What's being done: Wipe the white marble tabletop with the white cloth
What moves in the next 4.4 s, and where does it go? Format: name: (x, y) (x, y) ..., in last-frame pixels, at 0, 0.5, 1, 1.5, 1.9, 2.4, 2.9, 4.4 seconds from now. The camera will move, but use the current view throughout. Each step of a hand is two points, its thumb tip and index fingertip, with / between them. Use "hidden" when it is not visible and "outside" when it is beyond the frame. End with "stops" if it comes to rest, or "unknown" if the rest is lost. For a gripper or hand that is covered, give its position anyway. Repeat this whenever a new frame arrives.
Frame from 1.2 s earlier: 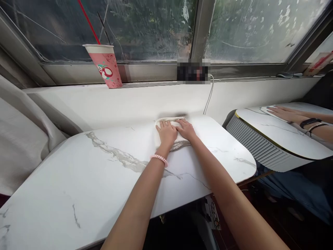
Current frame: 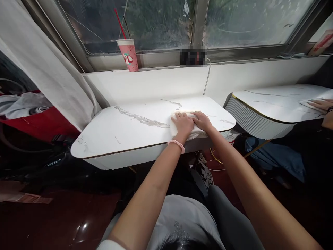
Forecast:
white cloth: (188, 125) (189, 115) (188, 104) (189, 104) (196, 113) (214, 124) (215, 115) (201, 105)
left hand: (188, 117)/(183, 113) (189, 106)/(185, 104) (188, 97)/(186, 96) (189, 97)/(186, 96) (196, 105)/(192, 100) (218, 119)/(212, 115) (218, 111)/(215, 107) (204, 99)/(202, 97)
right hand: (192, 118)/(190, 114) (193, 108)/(191, 105) (192, 99)/(190, 96) (193, 99)/(191, 96) (199, 106)/(196, 104) (217, 117)/(212, 113) (218, 108)/(214, 106) (205, 98)/(203, 97)

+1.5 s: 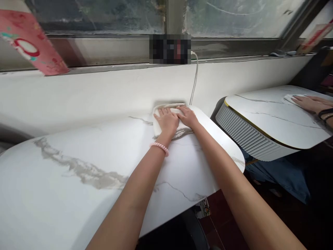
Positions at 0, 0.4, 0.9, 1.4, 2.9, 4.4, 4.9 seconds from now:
white cloth: (173, 122) (184, 138) (214, 161) (211, 141) (189, 120) (175, 144) (167, 121)
left hand: (172, 112)/(168, 108) (184, 129)/(177, 118) (221, 160)/(209, 146) (216, 138)/(210, 128) (194, 115)/(190, 109) (183, 140)/(180, 129) (170, 113)/(168, 108)
right hand: (178, 113)/(175, 109) (188, 128)/(183, 122) (217, 151)/(208, 141) (215, 131)/(207, 125) (194, 112)/(191, 108) (182, 133)/(179, 127) (171, 112)/(169, 107)

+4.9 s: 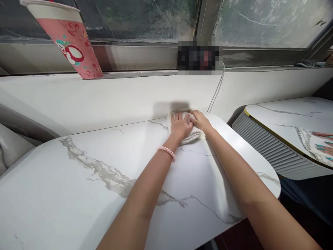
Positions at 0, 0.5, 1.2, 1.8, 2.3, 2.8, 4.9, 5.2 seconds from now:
white cloth: (185, 128) (185, 135) (179, 191) (149, 201) (152, 139) (152, 129) (124, 241) (121, 247)
left hand: (191, 120)/(187, 115) (190, 131)/(186, 123) (185, 192)/(182, 167) (157, 205)/(157, 172) (148, 140)/(150, 127) (147, 127)/(149, 119) (113, 238)/(109, 202) (109, 245)/(109, 207)
right hand: (191, 118)/(188, 114) (191, 127)/(187, 121) (188, 186)/(181, 168) (140, 199)/(145, 172) (147, 134)/(145, 128) (148, 123)/(145, 118) unknown

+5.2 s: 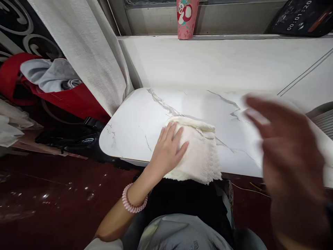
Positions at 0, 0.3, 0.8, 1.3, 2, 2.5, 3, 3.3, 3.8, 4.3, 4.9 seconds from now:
white cloth: (191, 149) (185, 147) (174, 109) (176, 97) (147, 146) (145, 108) (148, 94) (144, 98) (129, 121) (130, 135) (154, 101)
left hand: (188, 144)/(184, 130) (184, 144)/(185, 130) (173, 99)/(175, 101) (172, 86)/(174, 88) (142, 135)/(146, 128) (143, 101)/(147, 100) (145, 87)/(149, 87) (141, 91)/(145, 89) (125, 114)/(130, 109) (125, 126)/(128, 120) (153, 95)/(155, 93)
right hand: (229, 145)/(223, 109) (183, 150)/(183, 133) (173, 107)/(175, 98) (175, 92)/(174, 87) (142, 147)/(144, 131) (141, 108)/(145, 100) (144, 93)/(147, 87) unknown

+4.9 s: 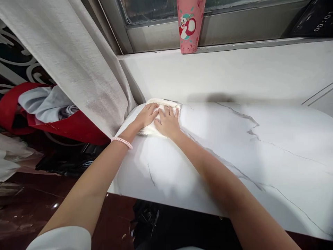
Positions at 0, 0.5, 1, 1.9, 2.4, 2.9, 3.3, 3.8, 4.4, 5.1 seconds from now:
white cloth: (159, 118) (162, 113) (164, 131) (188, 146) (195, 119) (203, 118) (212, 134) (232, 178) (235, 134) (235, 121)
left hand: (157, 111)/(159, 108) (160, 106)/(162, 103) (159, 124)/(161, 119) (186, 138)/(188, 130) (193, 113)/(195, 108) (201, 110)/(202, 106) (211, 126)/(211, 118) (234, 172)/(228, 149) (237, 130)/(235, 119) (239, 116)/(235, 108)
right hand: (156, 119)/(159, 109) (160, 112)/(163, 103) (162, 133)/(163, 120) (188, 150)/(187, 135) (195, 120)/(194, 110) (202, 119)/(203, 109) (215, 137)/(212, 123) (241, 186)/(229, 160) (241, 133)/(233, 124) (244, 118)/(234, 111)

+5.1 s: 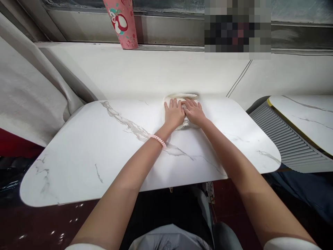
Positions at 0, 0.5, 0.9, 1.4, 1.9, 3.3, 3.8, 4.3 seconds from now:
white cloth: (182, 112) (203, 143) (206, 154) (200, 125) (197, 107) (231, 152) (225, 131) (213, 105)
left hand: (183, 107)/(181, 101) (208, 139)/(202, 126) (212, 152)/(206, 136) (204, 122)/(201, 112) (198, 101)/(196, 96) (237, 149)/(236, 135) (232, 128)/(230, 118) (220, 100)/(219, 95)
right hand: (187, 109)/(181, 103) (210, 141)/(204, 129) (215, 154)/(206, 140) (206, 123)/(200, 116) (199, 102)/(195, 99) (240, 151)/(231, 140) (234, 129)/(227, 122) (222, 101)/(215, 97)

